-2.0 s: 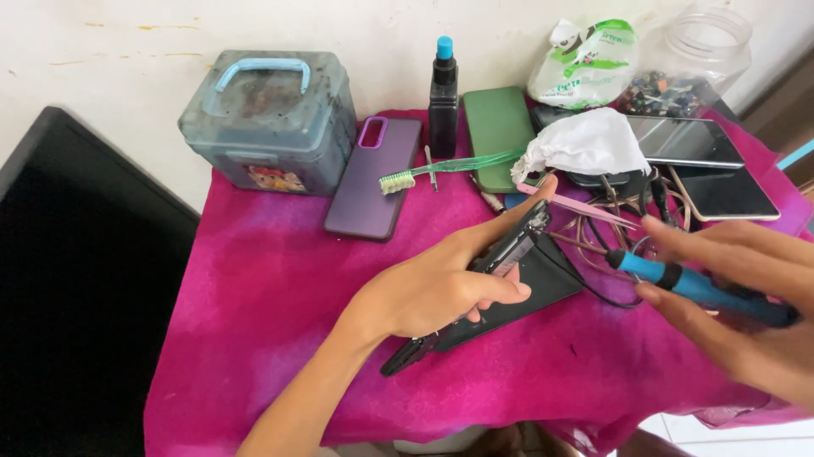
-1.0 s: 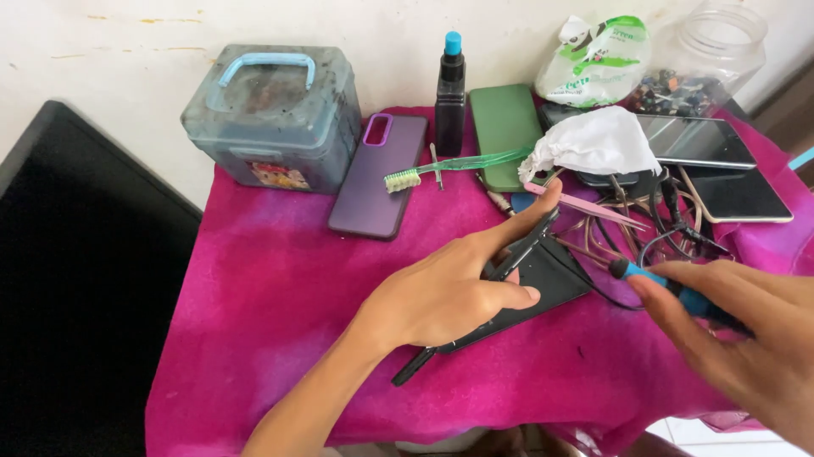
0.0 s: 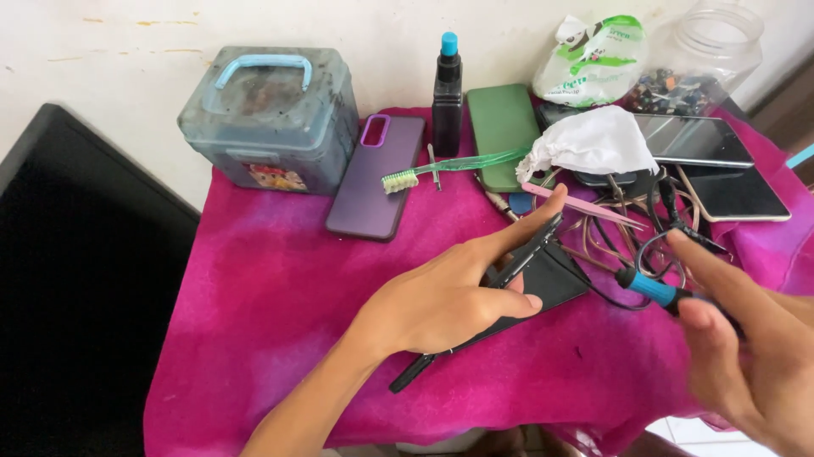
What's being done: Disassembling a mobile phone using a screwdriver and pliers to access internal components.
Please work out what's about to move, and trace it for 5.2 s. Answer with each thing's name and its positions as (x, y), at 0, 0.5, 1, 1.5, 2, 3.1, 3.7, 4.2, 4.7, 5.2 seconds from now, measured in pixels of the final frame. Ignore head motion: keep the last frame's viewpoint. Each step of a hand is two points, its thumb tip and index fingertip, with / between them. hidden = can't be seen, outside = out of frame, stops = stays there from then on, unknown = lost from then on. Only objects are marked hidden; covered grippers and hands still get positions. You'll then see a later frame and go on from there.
opened black phone with white battery label: (499, 277) (497, 274) (489, 263) (469, 296) stops
blue and black screwdriver: (672, 298) (670, 302) (660, 285) (657, 288) (654, 293) (655, 296) (656, 306) (660, 300) (663, 305) (663, 292)
left hand: (533, 301)/(570, 190) (533, 301)/(570, 185) (522, 290)/(558, 180) (522, 294)/(515, 281) stops
right hand: (695, 308)/(676, 240) (628, 334)/(669, 249) (608, 302)/(644, 227) (617, 309)/(640, 248) (620, 302)/(634, 247) (605, 292)/(635, 257) (617, 289)/(630, 263) (596, 302)/(639, 247) (619, 294)/(644, 271) (620, 285)/(647, 263)

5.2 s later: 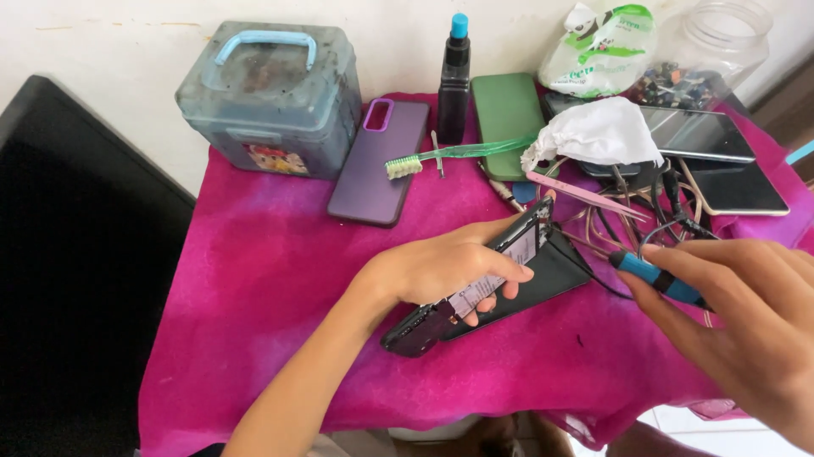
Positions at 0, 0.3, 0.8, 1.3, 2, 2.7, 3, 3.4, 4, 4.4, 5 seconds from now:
opened black phone with white battery label: (473, 287) (467, 282) (478, 269) (479, 265) (479, 268) (473, 262) (475, 264) (482, 274) (480, 278) (479, 280) (476, 296)
blue and black screwdriver: (665, 282) (662, 283) (636, 295) (628, 301) (646, 298) (749, 125) (728, 155) (681, 250) (714, 268) (710, 269) (685, 285)
left hand: (527, 278)/(523, 269) (521, 266)/(528, 253) (524, 240)/(535, 255) (526, 240)/(536, 239) (528, 245)/(536, 246) (517, 229)/(535, 236) (523, 234)/(533, 244) (536, 257)/(545, 251) (538, 270)/(544, 284) (536, 272)/(553, 268) (544, 284)/(538, 276)
right hand: (622, 275)/(651, 253) (624, 279)/(649, 259) (602, 288)/(623, 281) (591, 295)/(613, 290) (609, 289)/(631, 286) (746, 121)/(729, 158) (731, 153)/(686, 191) (666, 252)/(630, 236) (689, 268)/(672, 244) (684, 267)/(668, 249) (650, 272)/(641, 254)

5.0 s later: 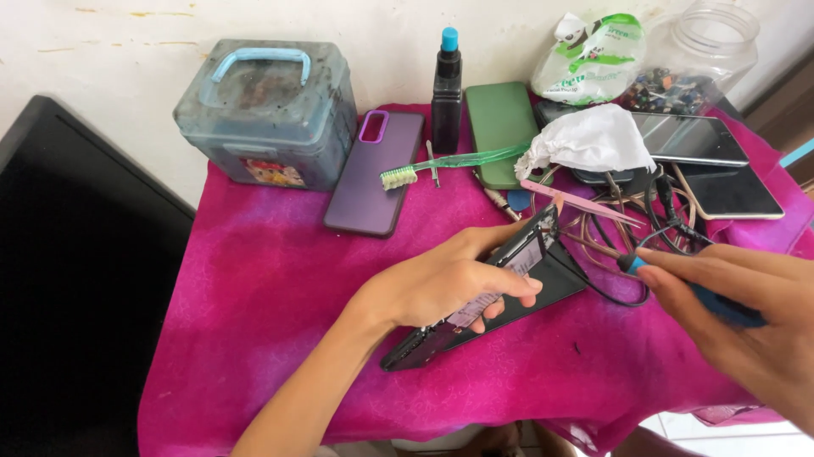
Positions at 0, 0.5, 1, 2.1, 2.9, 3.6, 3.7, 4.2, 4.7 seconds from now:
opened black phone with white battery label: (472, 302) (476, 301) (475, 303) (499, 269) stops
blue and black screwdriver: (680, 288) (676, 285) (662, 278) (672, 289) (682, 290) (675, 291) (679, 289) stops
left hand: (538, 289)/(534, 281) (545, 290)/(572, 238) (542, 288)/(553, 273) (540, 288)/(567, 202) (541, 291)/(563, 215) (542, 296)/(566, 223) stops
right hand: (645, 276)/(637, 258) (626, 292)/(656, 247) (649, 283)/(661, 254) (634, 285)/(666, 265) (655, 271)/(653, 258) (627, 291)/(663, 243) (648, 293)/(665, 224) (659, 281)/(659, 232) (652, 279)/(652, 249)

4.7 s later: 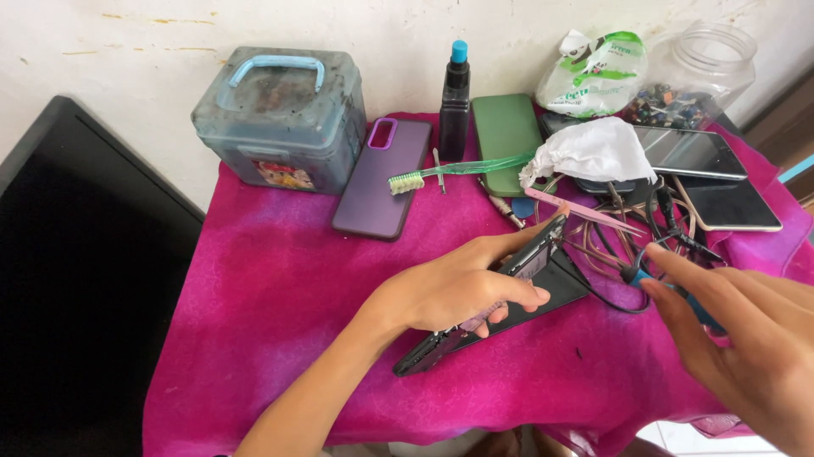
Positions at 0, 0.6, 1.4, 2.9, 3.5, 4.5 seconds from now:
opened black phone with white battery label: (501, 278) (501, 276) (477, 308) (469, 304) (475, 303) (484, 313)
blue and black screwdriver: (679, 294) (680, 295) (679, 295) (666, 298) (674, 225) (626, 242)
left hand: (543, 298)/(565, 232) (543, 295)/(571, 247) (543, 295)/(570, 229) (527, 295)/(557, 256) (538, 294)/(560, 227) (542, 306)/(574, 250)
right hand: (650, 286)/(650, 256) (638, 288)/(654, 259) (637, 287)/(659, 240) (631, 298)/(645, 265) (587, 262)/(604, 244) (567, 254)/(573, 245)

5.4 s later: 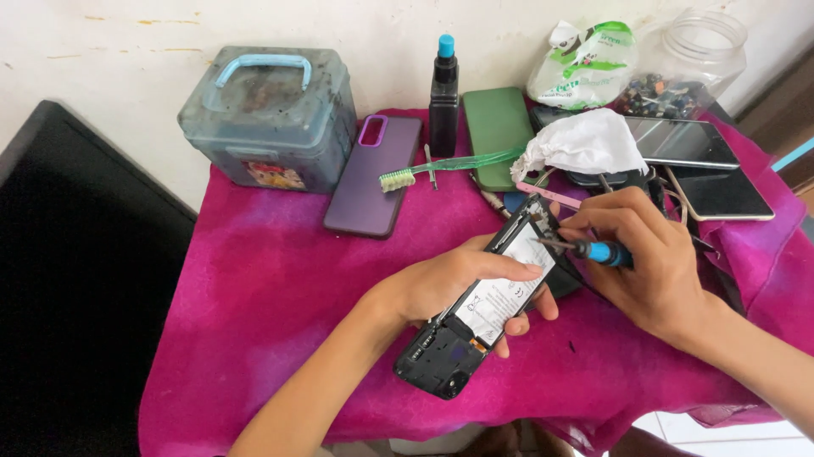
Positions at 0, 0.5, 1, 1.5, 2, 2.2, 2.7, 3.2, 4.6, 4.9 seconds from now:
opened black phone with white battery label: (483, 297) (484, 291) (446, 240) (444, 241) (465, 262) (465, 265) (471, 289) (476, 293) (501, 263) (499, 256)
blue and black screwdriver: (600, 253) (612, 254) (548, 267) (543, 272) (647, 202) (642, 198) (668, 192) (627, 237) (668, 222) (674, 273)
left hand: (541, 275)/(552, 279) (535, 266)/(547, 274) (480, 201)/(498, 220) (483, 202)/(510, 247) (508, 238)/(537, 270) (510, 241)/(542, 275) (511, 269)/(544, 307) (521, 282)/(573, 252) (484, 195)/(562, 288) (483, 186)/(561, 271)
right hand: (584, 241)/(577, 224) (585, 232)/(579, 223) (540, 276)/(530, 266) (540, 275)/(521, 270) (602, 206)/(644, 254) (599, 202)/(611, 237) (620, 208)/(635, 244) (572, 265)/(573, 263) (697, 191)/(624, 227) (680, 264)/(633, 258)

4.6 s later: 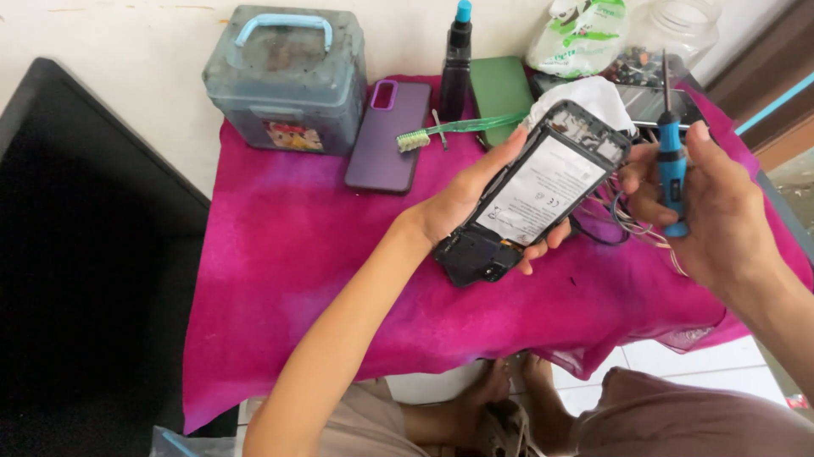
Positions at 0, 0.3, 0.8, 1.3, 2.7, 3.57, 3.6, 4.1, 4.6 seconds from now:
opened black phone with white battery label: (533, 193) (533, 184) (529, 183) (537, 207) (533, 212) (532, 212) (531, 210) (515, 190) (493, 177)
blue and black screwdriver: (670, 155) (672, 201) (656, 220) (675, 241) (691, 286) (696, 282) (694, 281) (644, 294) (636, 272)
left hand: (520, 132)/(585, 211) (524, 121)/(586, 196) (510, 127)/(582, 186) (525, 158)/(585, 219) (529, 166)/(565, 235) (516, 153)/(579, 223) (513, 150)/(579, 222) (478, 131)/(567, 176) (515, 225)/(544, 136)
right hand: (697, 125)/(631, 163) (679, 191)/(636, 192) (656, 218)/(639, 214) (658, 212)/(647, 220) (656, 259)/(661, 242) (660, 257)/(660, 237) (661, 257)/(661, 237) (613, 281)/(603, 260) (624, 267)/(616, 249)

